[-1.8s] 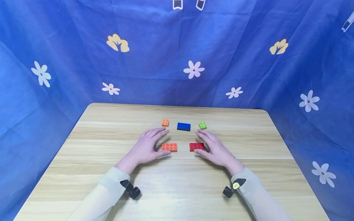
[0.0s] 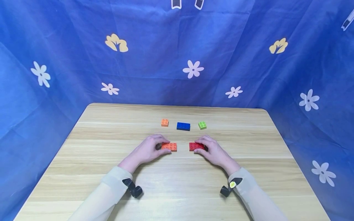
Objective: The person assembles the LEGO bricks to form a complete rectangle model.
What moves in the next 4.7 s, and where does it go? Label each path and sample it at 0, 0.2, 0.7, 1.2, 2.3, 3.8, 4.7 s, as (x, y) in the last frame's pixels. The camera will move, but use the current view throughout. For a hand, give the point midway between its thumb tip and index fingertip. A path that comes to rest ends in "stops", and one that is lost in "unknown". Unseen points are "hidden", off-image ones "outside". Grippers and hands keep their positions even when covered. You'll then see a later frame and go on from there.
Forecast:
right hand: (185, 147) (185, 147) (183, 147) (181, 146) (178, 147) (178, 130) (174, 126)

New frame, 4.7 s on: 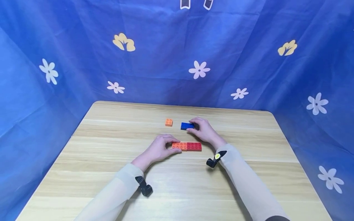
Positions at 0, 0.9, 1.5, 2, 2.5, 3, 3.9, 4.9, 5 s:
long blue brick: (188, 126) (188, 126) (189, 127) (189, 132) (188, 137) (187, 142) stops
right hand: (178, 126) (178, 125) (178, 127) (178, 132) (177, 137) (176, 142) (177, 144) stops

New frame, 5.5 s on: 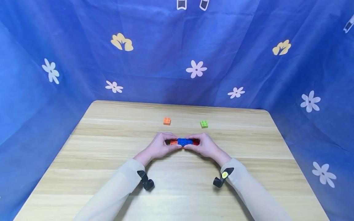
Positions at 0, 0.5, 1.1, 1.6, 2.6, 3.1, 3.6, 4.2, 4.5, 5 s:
small lime green brick: (204, 124) (204, 124) (204, 124) (204, 124) (204, 126) (200, 134) (196, 140) stops
right hand: (175, 144) (182, 136) (194, 123) (194, 124) (193, 126) (188, 135) (184, 141) stops

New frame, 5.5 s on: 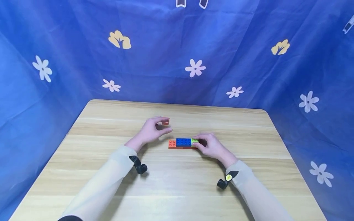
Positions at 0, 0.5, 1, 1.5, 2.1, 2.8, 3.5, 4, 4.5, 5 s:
small orange brick: (165, 122) (166, 120) (166, 120) (165, 120) (168, 128) (172, 139) stops
left hand: (161, 124) (158, 118) (158, 120) (158, 121) (161, 129) (164, 139) stops

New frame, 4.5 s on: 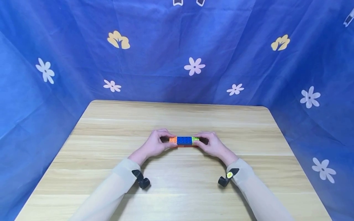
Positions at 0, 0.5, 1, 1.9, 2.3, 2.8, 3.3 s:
long orange brick: (178, 146) (178, 146) (178, 145) (177, 143) (177, 143) (177, 141) (176, 138)
long red brick: (190, 146) (191, 146) (191, 145) (191, 143) (191, 143) (191, 141) (191, 138)
long blue brick: (185, 141) (184, 141) (184, 139) (184, 137) (184, 137) (184, 135) (184, 133)
left hand: (167, 142) (166, 140) (163, 139) (163, 135) (165, 140) (165, 139) (164, 136)

